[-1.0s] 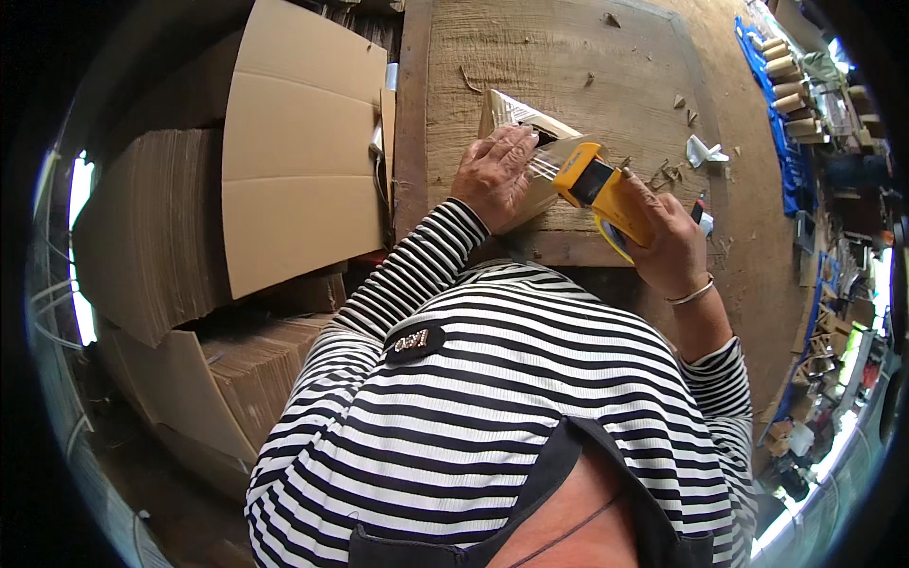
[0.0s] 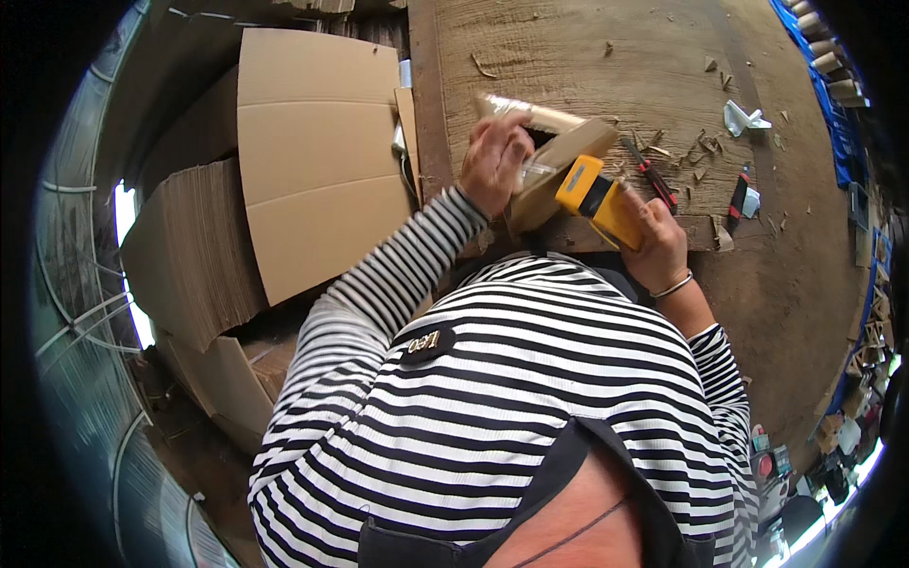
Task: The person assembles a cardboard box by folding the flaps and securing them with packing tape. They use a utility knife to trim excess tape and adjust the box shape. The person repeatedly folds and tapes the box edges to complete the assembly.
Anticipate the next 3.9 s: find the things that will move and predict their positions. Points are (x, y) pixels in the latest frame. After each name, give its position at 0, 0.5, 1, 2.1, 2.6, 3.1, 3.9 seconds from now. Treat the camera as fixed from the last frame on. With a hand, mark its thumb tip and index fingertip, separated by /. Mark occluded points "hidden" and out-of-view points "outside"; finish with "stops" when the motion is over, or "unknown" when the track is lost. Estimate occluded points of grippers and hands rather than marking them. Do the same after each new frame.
triangular cardboard box: (547, 156) (529, 202) (529, 202) (524, 179) (507, 198) (490, 207) (533, 163)
yellow tape dispenser: (602, 202) (592, 240) (590, 223) (576, 222) (634, 226) (601, 215) (595, 219)
left hand: (523, 143)/(527, 120) (570, 168)/(580, 136) (549, 210)/(571, 166) (531, 209)/(547, 191) (510, 191)/(523, 172) (462, 190)/(472, 193) (503, 203)/(485, 197)
right hand: (624, 231)/(621, 184) (621, 263)/(613, 222) (614, 250)/(608, 204) (608, 247)/(595, 211) (656, 251)/(653, 216) (639, 246)/(613, 199) (632, 247)/(606, 198)

